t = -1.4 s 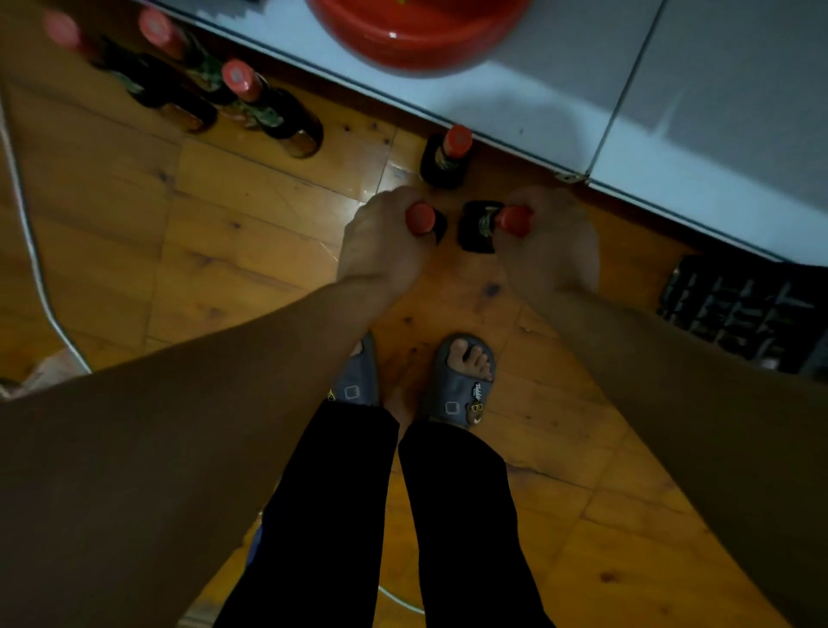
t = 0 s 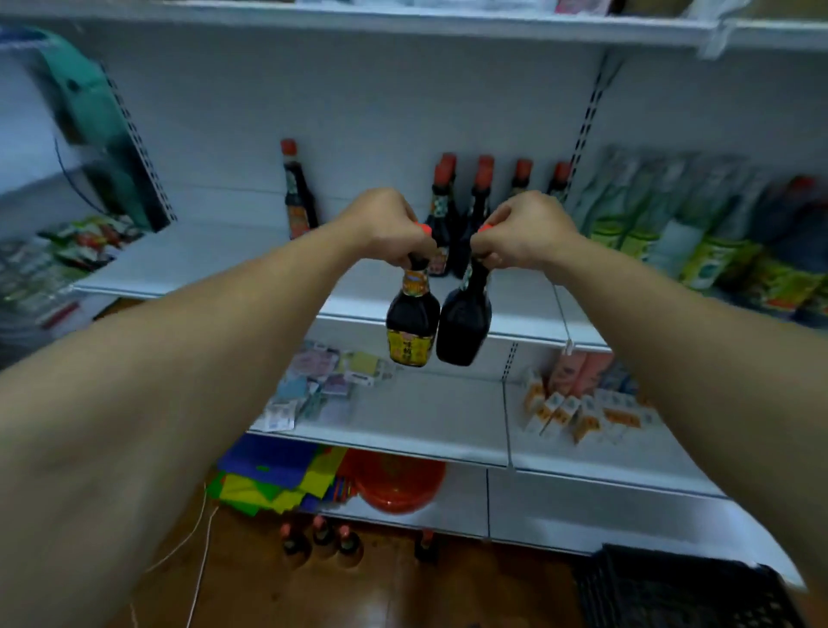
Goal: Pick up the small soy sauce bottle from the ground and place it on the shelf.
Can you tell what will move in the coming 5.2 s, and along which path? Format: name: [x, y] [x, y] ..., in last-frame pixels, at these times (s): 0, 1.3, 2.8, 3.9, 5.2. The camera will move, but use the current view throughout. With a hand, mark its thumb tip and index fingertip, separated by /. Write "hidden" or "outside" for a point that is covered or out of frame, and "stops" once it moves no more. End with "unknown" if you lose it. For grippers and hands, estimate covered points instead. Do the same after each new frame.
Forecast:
square soy sauce bottle with yellow label: [414, 311] [488, 263] [508, 240] [508, 224] hidden
square dark soy sauce bottle with red cap: [466, 315] [534, 268] [545, 241] [556, 235] [556, 235]
left hand: [432, 250]/[413, 261] [504, 263]/[493, 244] [521, 236]/[506, 217] [472, 289]/[461, 301] [366, 540]/[355, 532]
right hand: [475, 248]/[485, 254] [525, 242]/[539, 244] [547, 227]/[558, 220] [479, 233]/[492, 224] [416, 534]/[420, 523]

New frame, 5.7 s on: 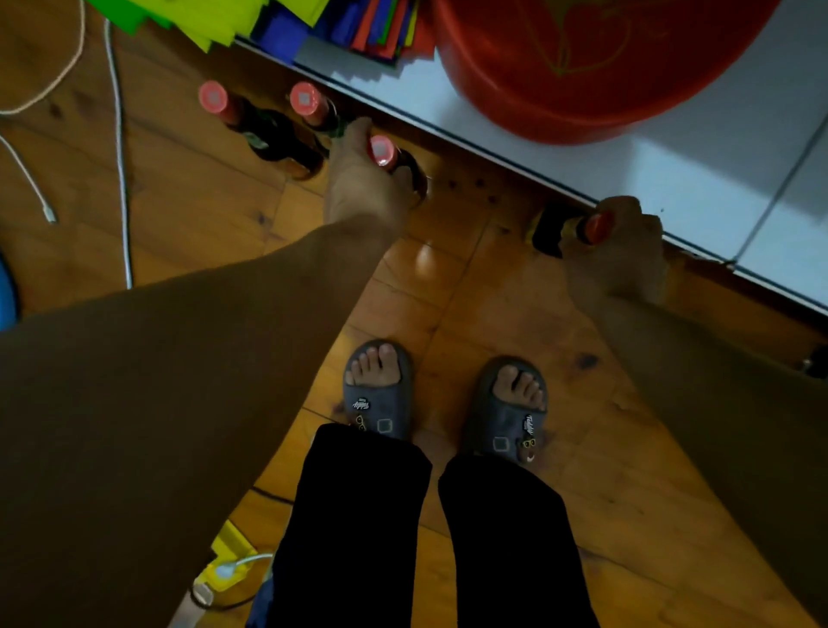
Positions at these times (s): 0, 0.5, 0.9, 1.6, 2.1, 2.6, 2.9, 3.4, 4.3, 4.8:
square soy sauce bottle with brown and yellow label: [561, 229] [557, 231] [675, 200] hidden hidden hidden hidden hidden hidden hidden
right hand: [575, 239]/[595, 222] [584, 224]/[600, 205] [807, 150]/outside unknown

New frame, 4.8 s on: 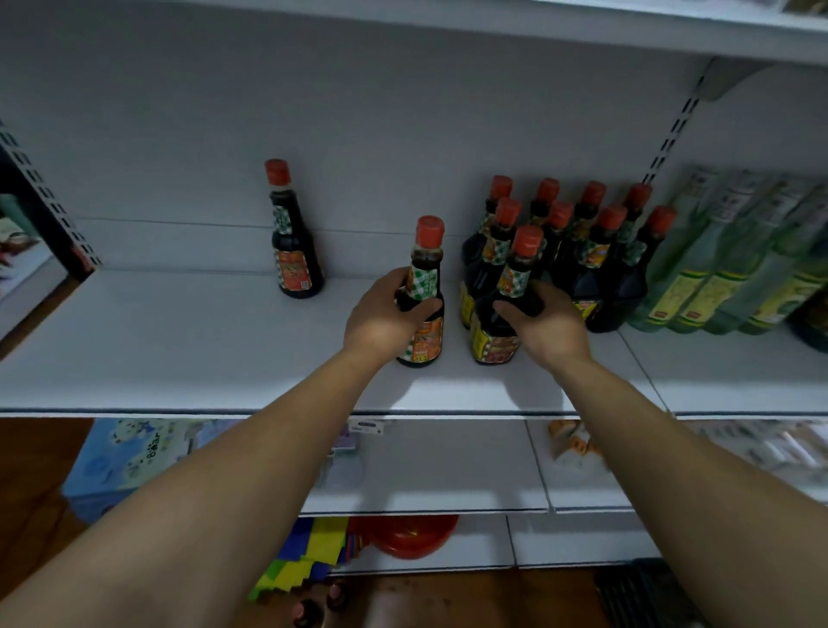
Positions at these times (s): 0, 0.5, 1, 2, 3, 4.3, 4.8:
round soy sauce bottle with orange checkered label: [422, 302] [417, 303] [385, 279] [339, 238] [320, 242] hidden hidden
round soy sauce bottle with orange checkered label: [292, 241] [286, 232] [296, 239] [306, 244] [314, 227] stops
left hand: [437, 296]/[420, 271] [328, 275]/[313, 260] [296, 256]/[261, 223] [297, 253]/[282, 230] [286, 298]/[281, 304] unknown
right hand: [499, 298]/[513, 288] [407, 327]/[447, 292] [369, 298]/[406, 280] [330, 257]/[359, 239] [312, 280]/[335, 262] [323, 603]/[330, 584] [324, 605]/[329, 584]

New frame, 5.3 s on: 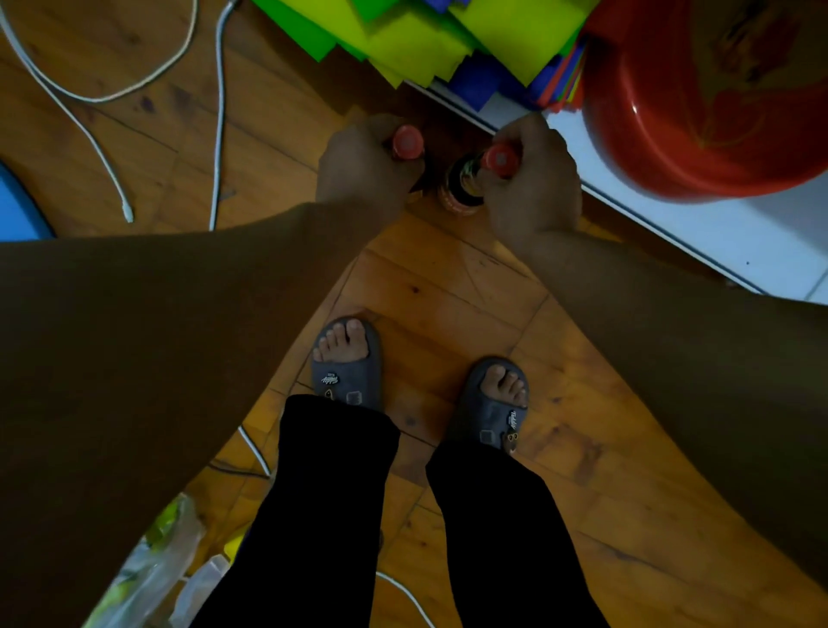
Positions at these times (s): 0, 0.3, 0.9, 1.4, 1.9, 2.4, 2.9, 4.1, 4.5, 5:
round soy sauce bottle with orange checkered label: [414, 162] [416, 136] hidden hidden hidden hidden hidden hidden hidden hidden
round soy sauce bottle with orange checkered label: [472, 179] [532, 151] hidden hidden hidden hidden hidden hidden hidden hidden
left hand: [421, 160]/[411, 146] [440, 99]/[423, 65] unknown
right hand: [484, 170]/[496, 142] [579, 105]/[586, 67] unknown

